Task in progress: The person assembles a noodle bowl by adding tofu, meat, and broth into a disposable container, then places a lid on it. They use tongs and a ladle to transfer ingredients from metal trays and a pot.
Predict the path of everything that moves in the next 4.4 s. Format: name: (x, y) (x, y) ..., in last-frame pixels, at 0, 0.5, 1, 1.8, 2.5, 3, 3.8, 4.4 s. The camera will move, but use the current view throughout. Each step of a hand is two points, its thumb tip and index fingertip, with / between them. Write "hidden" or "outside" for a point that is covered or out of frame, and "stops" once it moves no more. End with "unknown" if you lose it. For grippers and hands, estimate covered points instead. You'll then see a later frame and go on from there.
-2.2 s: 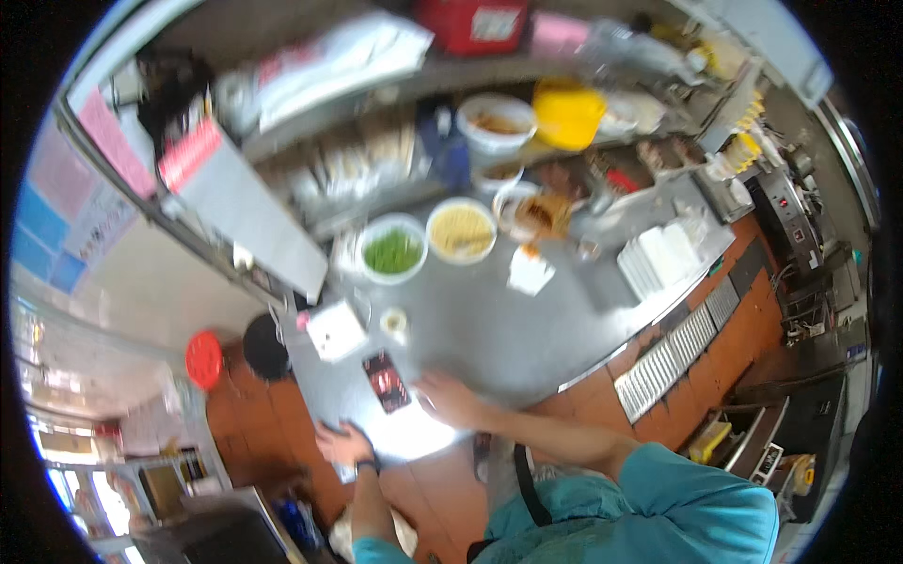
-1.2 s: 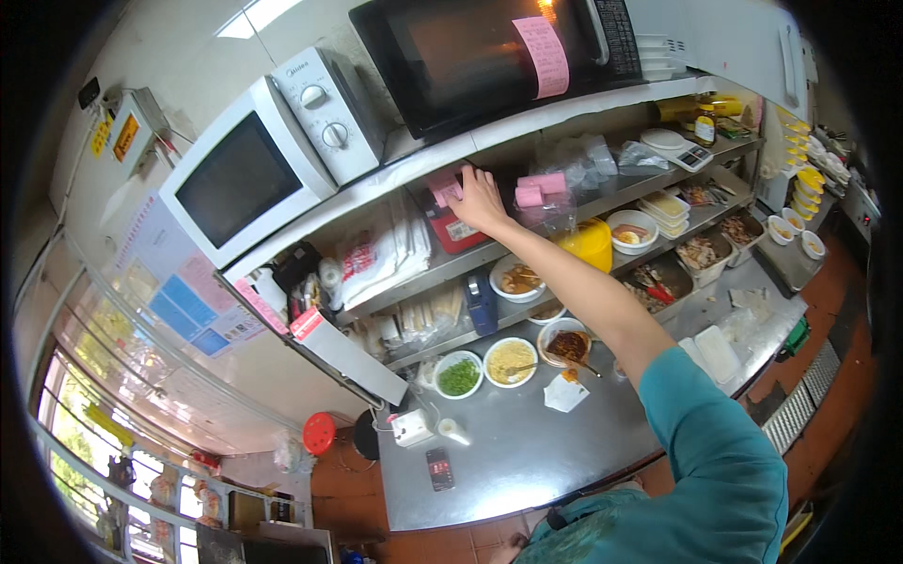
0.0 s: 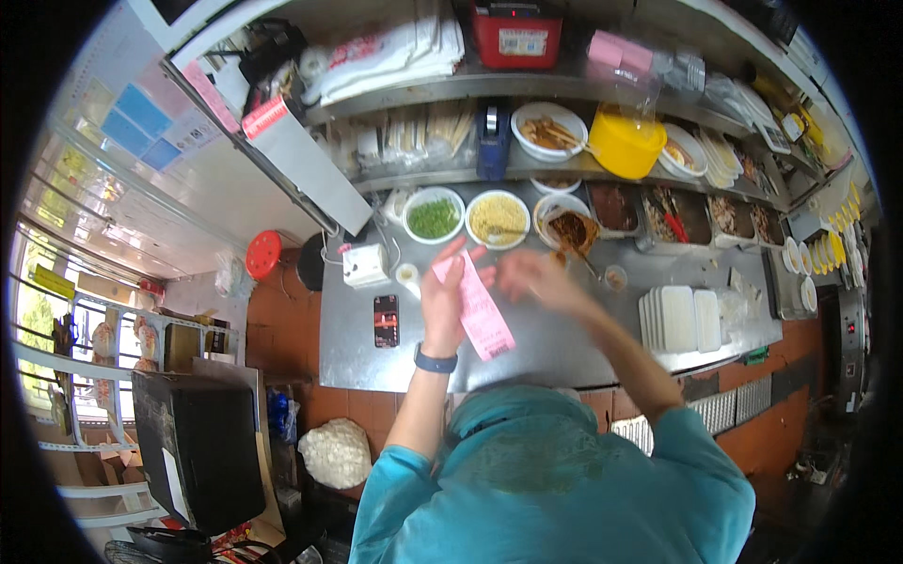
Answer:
pink order ticket: (477, 306) (454, 283) (462, 284) (490, 306) (511, 325) (525, 331) (615, 146) (634, 18)
left hand: (457, 256)/(463, 240) (441, 254)/(458, 252) (448, 261)/(464, 260) (485, 298)/(497, 287) (501, 317)/(514, 305) (518, 321)/(533, 311) (539, 340)/(548, 316) (539, 355)/(558, 342)
right hand: (507, 272)/(501, 273) (492, 124)/(500, 137) (483, 217)/(481, 196) (523, 308)/(521, 297) (537, 295)/(531, 297) (523, 311)/(529, 287) (613, 121)/(599, 139) outside

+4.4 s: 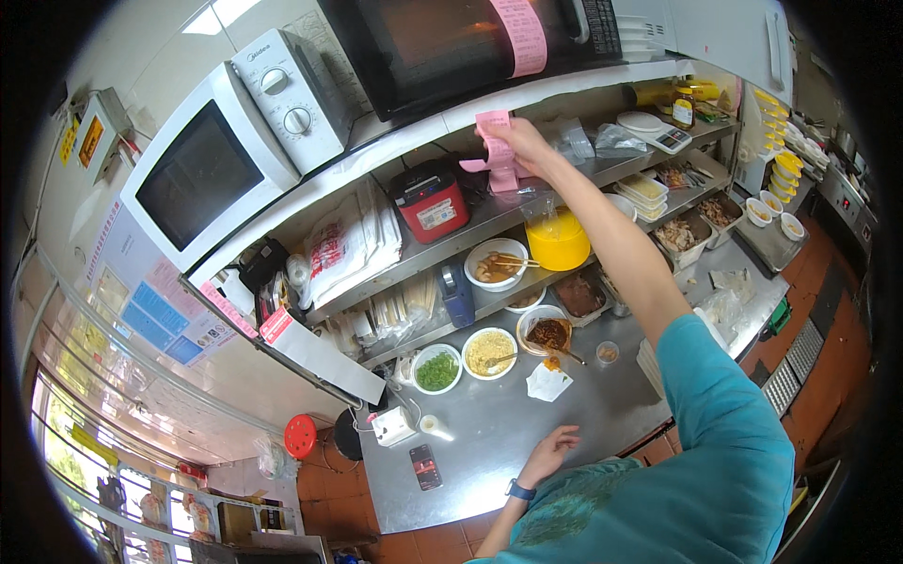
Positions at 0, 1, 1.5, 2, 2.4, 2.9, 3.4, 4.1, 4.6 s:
left hand: (563, 446)/(576, 428) (563, 455)/(573, 440) (612, 470)/(620, 463) (701, 438)/(703, 435) (771, 409)/(771, 411) (827, 330)/(827, 333) (848, 308)/(848, 313) (846, 219)/(847, 221) (844, 182)/(844, 183)
right hand: (485, 124)/(478, 132) (506, 191)/(509, 211) (648, 385)/(655, 403) (723, 441)/(724, 447) (777, 424)/(777, 429) (789, 452)/(784, 457) (830, 410)/(829, 410) (846, 317)/(845, 322) (847, 238)/(847, 241)

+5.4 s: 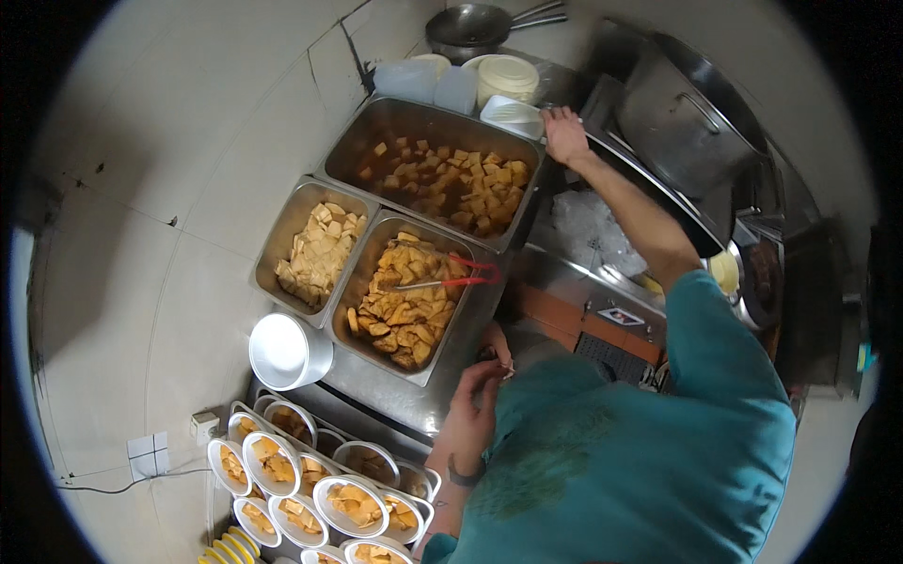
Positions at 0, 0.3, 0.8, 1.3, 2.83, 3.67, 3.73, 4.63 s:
white slotted spatula: (522, 118) (520, 115) (541, 140) (557, 92) (505, 103) stops
stack of white rectangular containers: (508, 117) (508, 117) (511, 123) (477, 114) (433, 213) (440, 242) (438, 245) (400, 244)
stack of clear plastic lids: (456, 89) (456, 89) (456, 89) (456, 89) (454, 94) (451, 97) (452, 96) (396, 158)
left hand: (494, 379)/(494, 365) (488, 281)/(488, 269) (487, 122)/(471, 119) (446, 106)/(435, 104) (425, 222)/(417, 211) (432, 245)/(427, 239) (431, 250)/(427, 243) (370, 226)/(387, 198)
right hand: (554, 137)/(546, 116) (549, 124)/(549, 121) (566, 174)/(561, 174) (588, 126)/(586, 117) (460, 107)/(457, 102) (461, 80)/(456, 70) (461, 77)/(456, 67) (450, 153)/(453, 132)

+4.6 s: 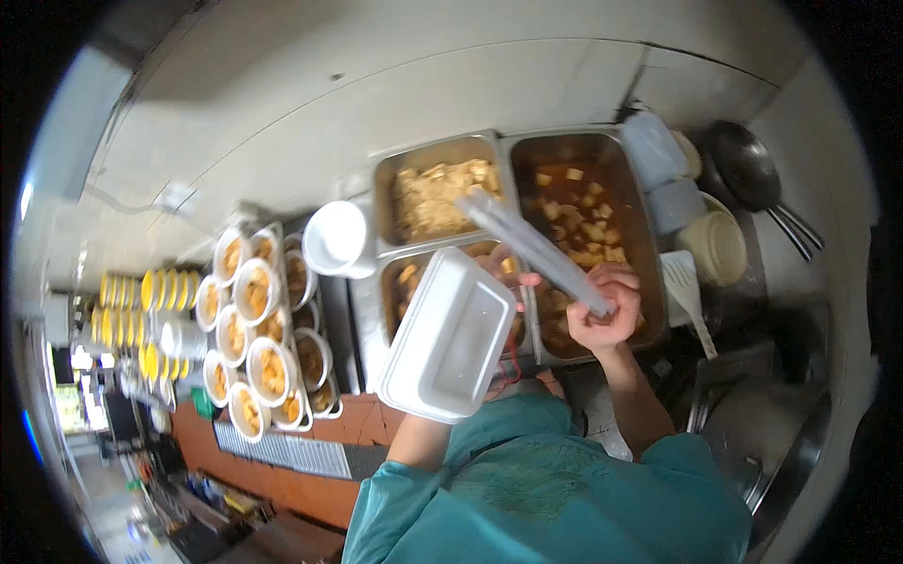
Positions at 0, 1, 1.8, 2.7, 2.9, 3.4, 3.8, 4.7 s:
stack of white rectangular containers: (447, 336) (366, 469) (370, 462) outside (305, 563) outside (223, 536) (164, 483)
stack of clear plastic lids: (536, 254) (400, 413) (398, 417) (284, 557) (265, 549) (226, 549) (182, 526) (143, 467)
left hand: (455, 284)/(493, 275) (370, 431)/(387, 406) (390, 435)/(394, 408) (312, 553)/(304, 532) (295, 549)/(288, 534) (247, 540)/(241, 530) (222, 528)/(217, 519) (165, 482)/(166, 477)
right hand: (583, 291)/(603, 285) (665, 214)/(670, 210) (694, 196)/(704, 197) (309, 548)/(303, 551) (276, 539)/(272, 541) (227, 535)/(225, 537) (190, 525)/(190, 520) (150, 470)/(150, 467)

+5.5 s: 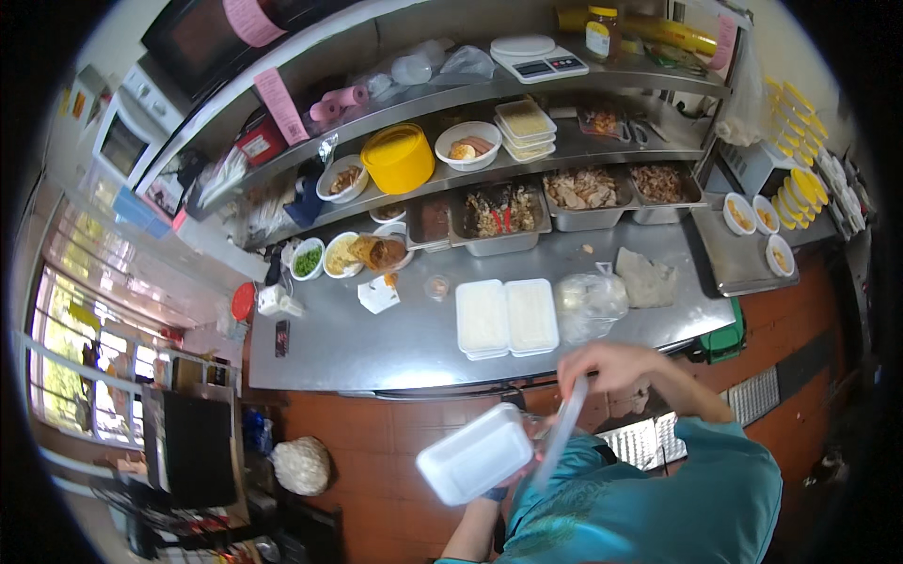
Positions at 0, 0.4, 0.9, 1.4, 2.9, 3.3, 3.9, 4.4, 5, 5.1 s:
stack of white rectangular containers: (476, 454) (365, 460) (376, 380) (460, 157) (458, 64) stops
stack of clear plastic lids: (560, 430) (519, 33) (524, 43) stops
white bowl of tofu: (780, 257) (780, 257) (780, 257) (780, 257) (780, 257) (780, 257) (780, 257) (776, 265) stops
left hand: (488, 434)/(526, 424) (360, 441)/(376, 427) (360, 355)/(368, 342) (379, 252)/(378, 237) (419, 442)/(421, 425) (433, 448)/(435, 442) (486, 419)/(490, 416) (542, 457)/(538, 455) (571, 431)/(566, 439) (572, 419)/(571, 424)
right hand: (583, 403)/(567, 394) (562, 50)/(545, 33) (501, 79)/(488, 65) (490, 173)/(494, 164) (474, 128)/(461, 122) (563, 387)/(563, 381) (711, 328)/(707, 330) (769, 269)/(755, 265) (770, 280)/(763, 276) (766, 283)/(758, 282)

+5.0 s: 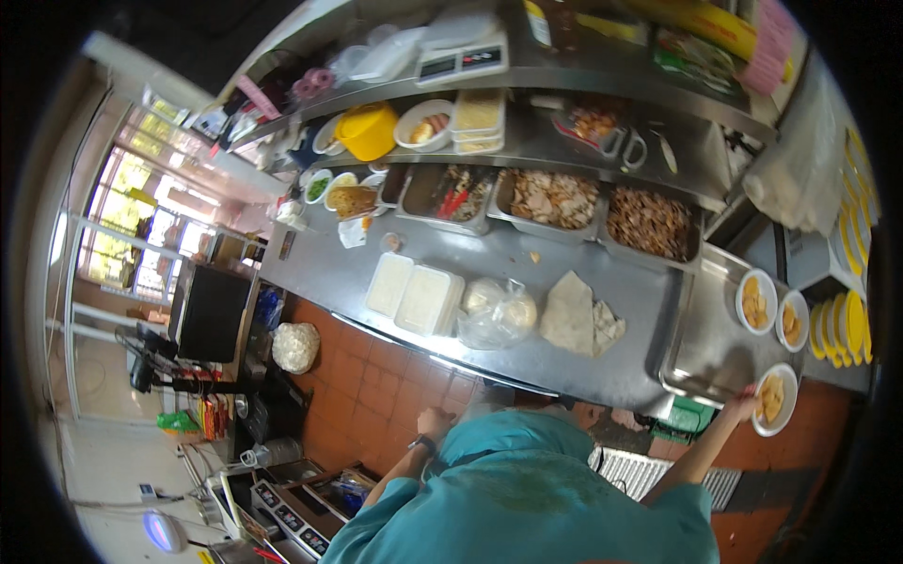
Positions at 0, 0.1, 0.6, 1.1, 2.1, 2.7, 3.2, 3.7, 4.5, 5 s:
white bowl of tofu: (773, 399) (766, 393) (413, 310) (336, 279) (346, 263) (349, 263) (347, 257) (351, 246) (383, 220) (404, 228)
red-handled metal tongs: (456, 196) (456, 196) (456, 196) (464, 195) (479, 193) (464, 209) (477, 211) (465, 207) (429, 220) (448, 239)
left hand: (451, 413)/(447, 417) (448, 404)/(448, 407) (395, 313)/(409, 303) (338, 289)/(354, 286) (348, 276)/(363, 274) (350, 276)/(364, 274) (347, 273)/(362, 272) (353, 262)/(366, 259) (384, 222)/(405, 220) (404, 227)/(426, 226)
right hand: (762, 394)/(757, 384) (747, 398)/(740, 390) (478, 332)/(483, 350) (456, 202)/(483, 187) (480, 202)/(501, 204) (477, 216)/(498, 217) (492, 215)/(501, 195) (479, 217)/(492, 209) (441, 241)/(463, 231) (458, 270)/(477, 257)

